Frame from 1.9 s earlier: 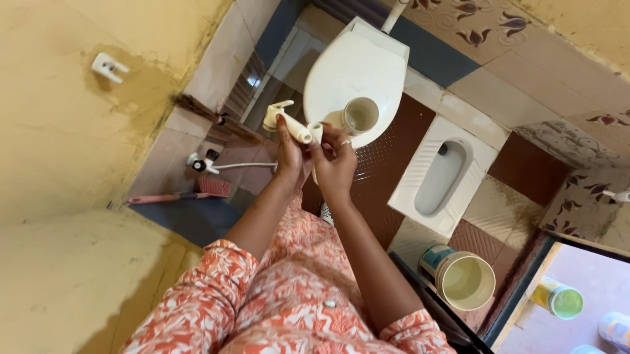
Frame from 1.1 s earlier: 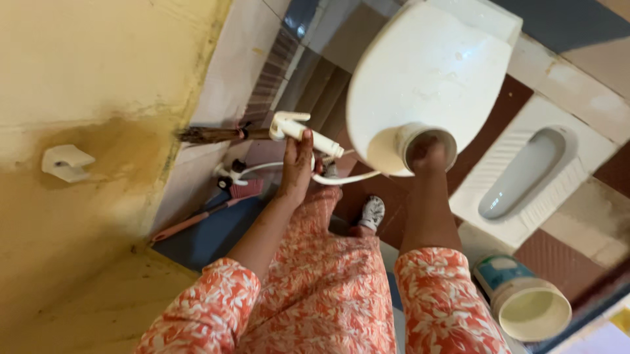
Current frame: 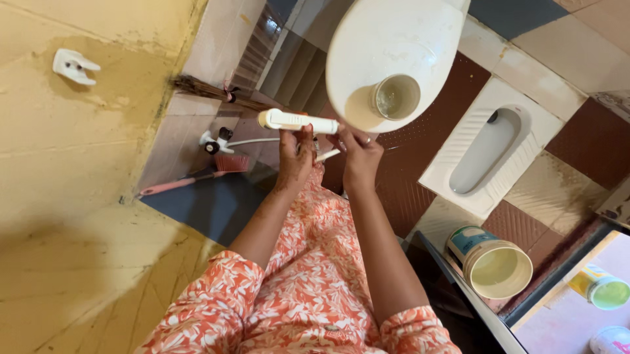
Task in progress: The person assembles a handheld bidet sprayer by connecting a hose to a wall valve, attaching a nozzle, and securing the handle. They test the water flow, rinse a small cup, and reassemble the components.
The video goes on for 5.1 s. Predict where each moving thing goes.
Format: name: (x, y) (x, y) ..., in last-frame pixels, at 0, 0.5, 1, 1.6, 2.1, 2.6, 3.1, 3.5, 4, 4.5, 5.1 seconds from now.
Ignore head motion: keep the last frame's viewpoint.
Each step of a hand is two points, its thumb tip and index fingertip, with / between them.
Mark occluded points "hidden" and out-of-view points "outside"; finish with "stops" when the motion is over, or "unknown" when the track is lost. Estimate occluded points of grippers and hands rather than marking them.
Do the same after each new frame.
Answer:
white handheld bidet sprayer: (298, 122) (304, 120) (299, 114) (298, 121) (296, 123) (291, 116) (285, 106) (280, 113) (314, 139) (340, 183) (325, 162)
white flexible hose: (326, 155) (331, 164) (329, 168) (329, 171) (331, 169) (316, 150) (318, 139) (317, 141) (282, 147) (290, 209) (326, 260)
left hand: (307, 124)/(304, 117) (312, 124)/(311, 118) (310, 120)/(306, 111) (312, 127)/(305, 113) (316, 133)/(310, 113) (305, 124)/(300, 109) (290, 107)/(284, 100) (289, 108)/(290, 109) (326, 137)/(327, 135) (350, 182)/(357, 174) (358, 192)/(336, 143)
right hand: (344, 127)/(341, 122) (350, 136)/(350, 126) (347, 138)/(351, 126) (351, 140)/(352, 129) (350, 134)/(351, 126) (338, 124)/(333, 131) (386, 112)/(384, 110) (389, 105)/(388, 110) (341, 166)/(347, 154) (359, 222)/(355, 209) (379, 243)/(386, 229)

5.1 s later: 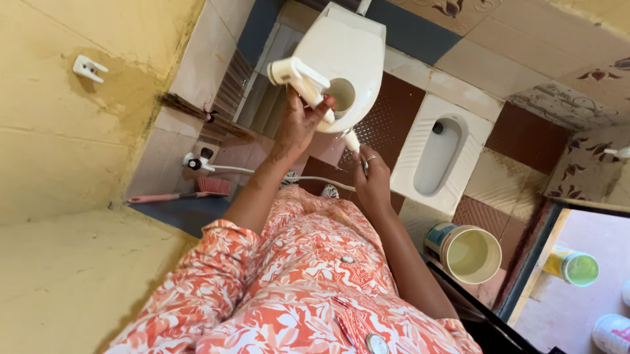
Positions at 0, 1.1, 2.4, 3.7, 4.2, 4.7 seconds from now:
white handheld bidet sprayer: (304, 87) (379, 90) (361, 90) (366, 77) (353, 77) (358, 83)
white flexible hose: (320, 179) (326, 181) (318, 176) (314, 181) (320, 177) (229, 174)
left hand: (330, 99)/(309, 76) (393, 121)/(387, 97) (373, 114)/(372, 85) (387, 85)/(381, 93) (385, 80)/(374, 96) (390, 87)/(381, 94)
right hand: (356, 152)/(359, 144) (378, 158)/(389, 154) (363, 150)/(370, 147) (354, 143)/(357, 138) (351, 143)/(349, 135) (338, 148)/(349, 135)

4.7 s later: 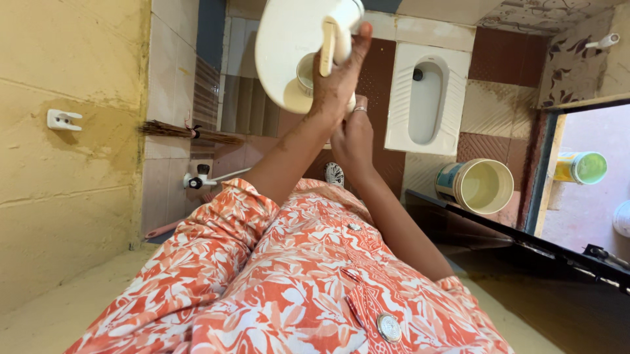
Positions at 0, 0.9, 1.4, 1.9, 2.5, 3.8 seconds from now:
white handheld bidet sprayer: (339, 41) (368, 66) (378, 57) (374, 67) (359, 75) (242, 133)
white flexible hose: (236, 173) (324, 157) (344, 142) (331, 152) (323, 147) (249, 122)
left hand: (373, 34)/(364, 46) (399, 83)/(387, 86) (413, 59)/(404, 70) (408, 80)/(398, 77) (384, 97)/(378, 80) (229, 154)/(218, 144)
right hand: (335, 115)/(343, 99) (334, 131)/(338, 126) (355, 100)/(358, 98) (347, 108)/(350, 97) (338, 113)/(341, 105) (251, 147)/(262, 144)

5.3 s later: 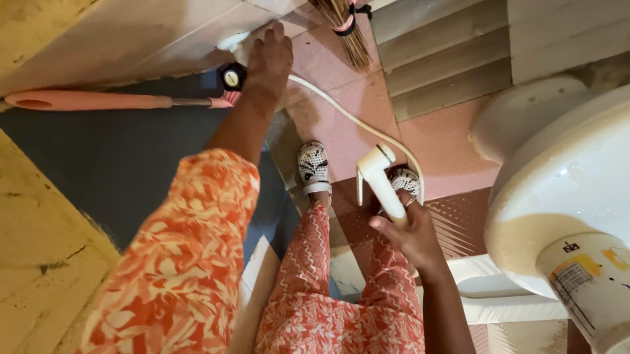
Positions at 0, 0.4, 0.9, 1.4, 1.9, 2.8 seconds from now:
white handheld bidet sprayer: (380, 185) (407, 183) (343, 205) (369, 178) (354, 192) outside
white flexible hose: (379, 134) (381, 128) (396, 141) (392, 141) (413, 148) (450, 274)
black valve knob: hidden hidden hidden (288, 65) (282, 74) (272, 90)
left hand: (276, 71)/(277, 38) (281, 64)/(276, 45) (273, 59)/(278, 33) (284, 86)/(281, 50) (291, 67)/(296, 39) (315, 192)/(316, 183)
right hand: (375, 215)/(389, 198) (401, 199)/(429, 193) (340, 220)/(361, 202) (363, 195)/(365, 181) (352, 206)/(350, 200) outside

